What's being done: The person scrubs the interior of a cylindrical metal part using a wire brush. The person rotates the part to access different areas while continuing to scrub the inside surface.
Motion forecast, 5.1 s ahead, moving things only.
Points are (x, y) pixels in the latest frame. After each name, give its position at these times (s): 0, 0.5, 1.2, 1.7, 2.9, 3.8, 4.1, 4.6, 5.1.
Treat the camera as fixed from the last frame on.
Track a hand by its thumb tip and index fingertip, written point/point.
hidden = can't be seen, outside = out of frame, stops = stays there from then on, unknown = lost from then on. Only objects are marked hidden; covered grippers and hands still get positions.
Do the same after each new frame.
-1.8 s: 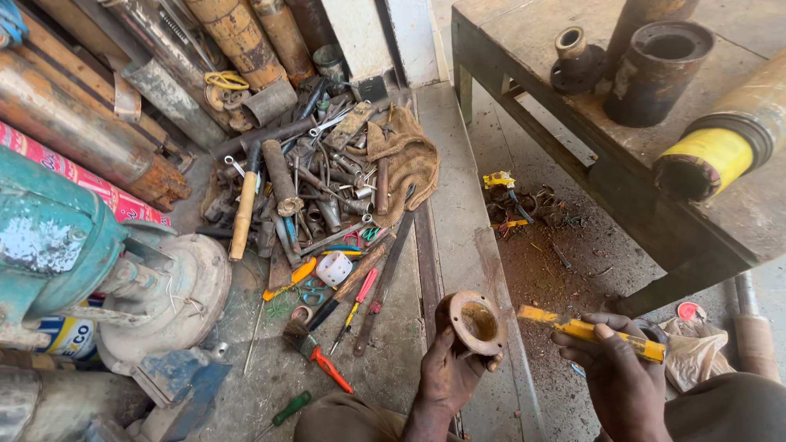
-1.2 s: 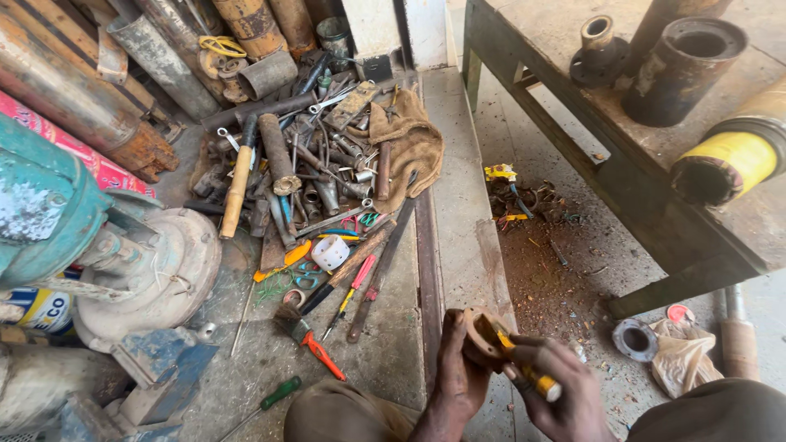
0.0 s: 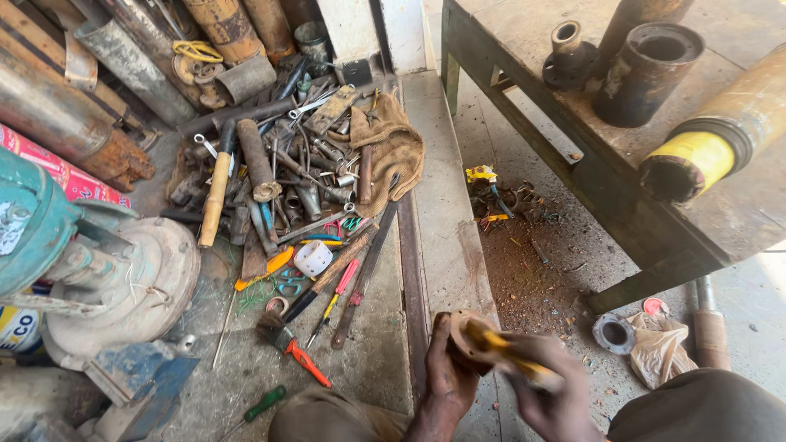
yellow metal scraping tool: (516, 357) (519, 356) (532, 356) (508, 350) (499, 350) (503, 351) (502, 351) (527, 346) (503, 347)
right hand: (503, 363)/(511, 349) (500, 361)/(507, 347) (506, 357)/(515, 342) (500, 360)/(507, 343) (494, 357)/(501, 342) (494, 357)/(501, 344) (490, 348)/(497, 339) (501, 347)/(510, 341) (500, 354)/(509, 342)

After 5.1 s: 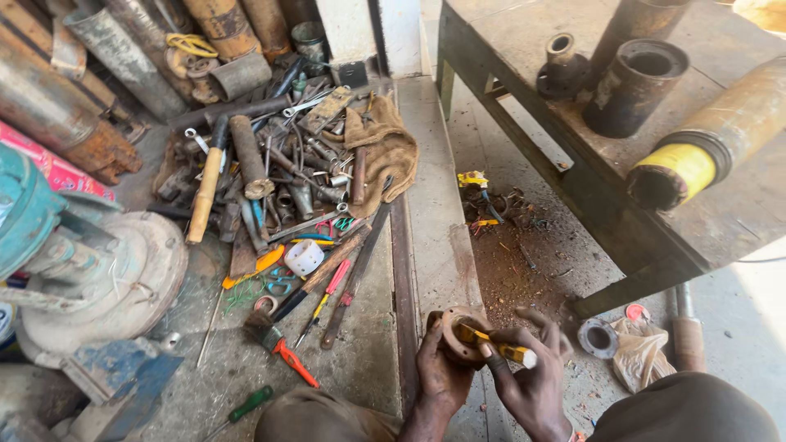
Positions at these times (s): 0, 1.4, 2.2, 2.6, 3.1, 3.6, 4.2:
yellow metal scraping tool: (499, 346) (520, 343) (497, 351) (510, 349) (511, 354) (531, 352) (509, 353)
left hand: (437, 321)/(460, 310) (438, 321)/(459, 308) (438, 323)/(448, 296) stops
right hand: (496, 353)/(505, 341) (504, 344)/(512, 337) (486, 350)/(489, 342) (494, 351)/(499, 343) (502, 350)/(511, 345) (505, 348)/(515, 340) (486, 356)/(496, 342)

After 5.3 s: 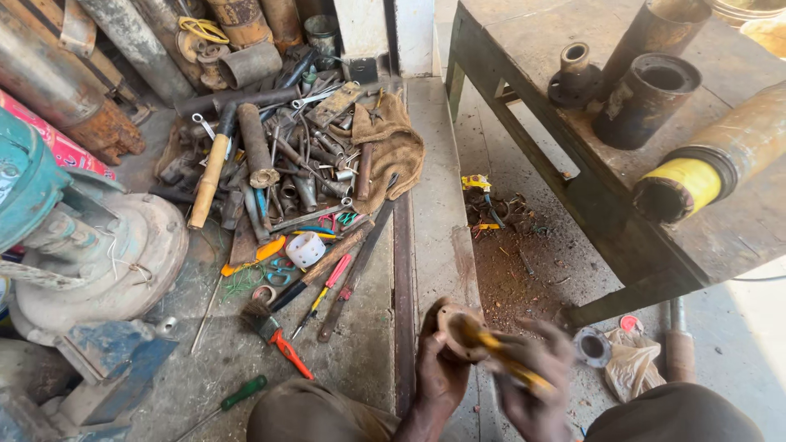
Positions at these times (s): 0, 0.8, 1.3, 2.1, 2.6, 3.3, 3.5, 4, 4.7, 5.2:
yellow metal scraping tool: (511, 362) (511, 357) (498, 361) (514, 368) (491, 352) (484, 342) (494, 346) (502, 365) (482, 356) (514, 354)
left hand: (440, 335)/(445, 301) (441, 336)/(443, 301) (447, 343)/(447, 305) (442, 346)/(447, 307) (435, 333)/(439, 310) (420, 327)/(445, 318) (423, 324)/(435, 310) (427, 327)/(447, 315) (427, 321)/(444, 314) (423, 321)/(439, 310)
right hand: (490, 359)/(501, 349) (486, 356)/(496, 349) (481, 360)/(490, 346) (487, 357)/(494, 354) (472, 358)/(479, 345) (474, 352)/(478, 336) (489, 356)/(494, 337) (491, 367)/(496, 350) (481, 365)/(483, 349) (493, 352)/(498, 337)

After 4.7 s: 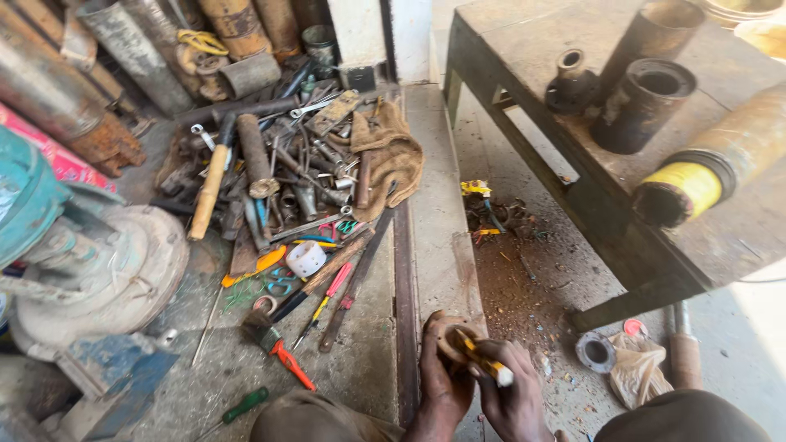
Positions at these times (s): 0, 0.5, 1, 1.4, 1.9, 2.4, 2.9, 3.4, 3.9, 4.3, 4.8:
yellow metal scraping tool: (485, 359) (518, 357) (486, 355) (503, 358) (484, 355) (506, 367) (479, 359) (512, 359) (491, 359) (489, 359) (517, 363)
right hand: (484, 368)/(486, 351) (497, 355)/(502, 340) (485, 365)/(488, 349) (488, 364)/(496, 349) (480, 368)/(489, 352) (484, 363)/(493, 347) (473, 365)/(478, 350) (495, 363)/(500, 348) (486, 370)/(492, 352) (486, 369)/(492, 353) (497, 362)/(500, 348)

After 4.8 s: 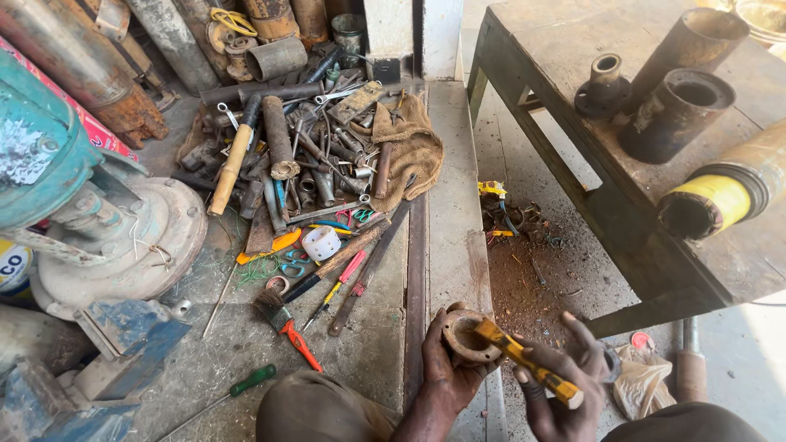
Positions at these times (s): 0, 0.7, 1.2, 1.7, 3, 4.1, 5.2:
yellow metal scraping tool: (528, 362) (529, 360) (492, 357) (527, 364) (511, 349) (492, 348) (503, 343)
right hand: (507, 360)/(511, 347) (498, 361)/(504, 345) (488, 366)/(492, 349) (497, 364)/(505, 346) (510, 360)/(544, 351) (496, 357)/(520, 340) (511, 357)/(527, 348)

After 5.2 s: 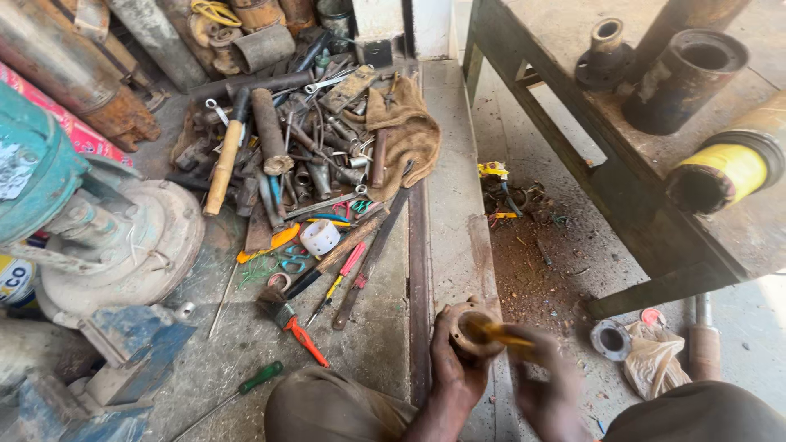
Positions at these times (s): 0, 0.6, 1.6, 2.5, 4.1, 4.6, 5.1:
rusty flanged cylindrical metal part: (474, 329) (470, 327) (466, 327) (466, 331) hidden (498, 306) (460, 328)
yellow metal scraping tool: (508, 338) (520, 340) (521, 337) (501, 344) hidden (533, 312) (490, 328)
left hand: (444, 310)/(468, 307) (440, 312)/(457, 304) (443, 316)/(453, 303) (443, 312)/(451, 300) unknown
right hand: (517, 351)/(533, 343) (509, 347)/(524, 341) (512, 349)/(523, 347) (504, 355)/(514, 352) (521, 363)/(549, 345) (526, 324)/(566, 305) (492, 334)/(514, 320)

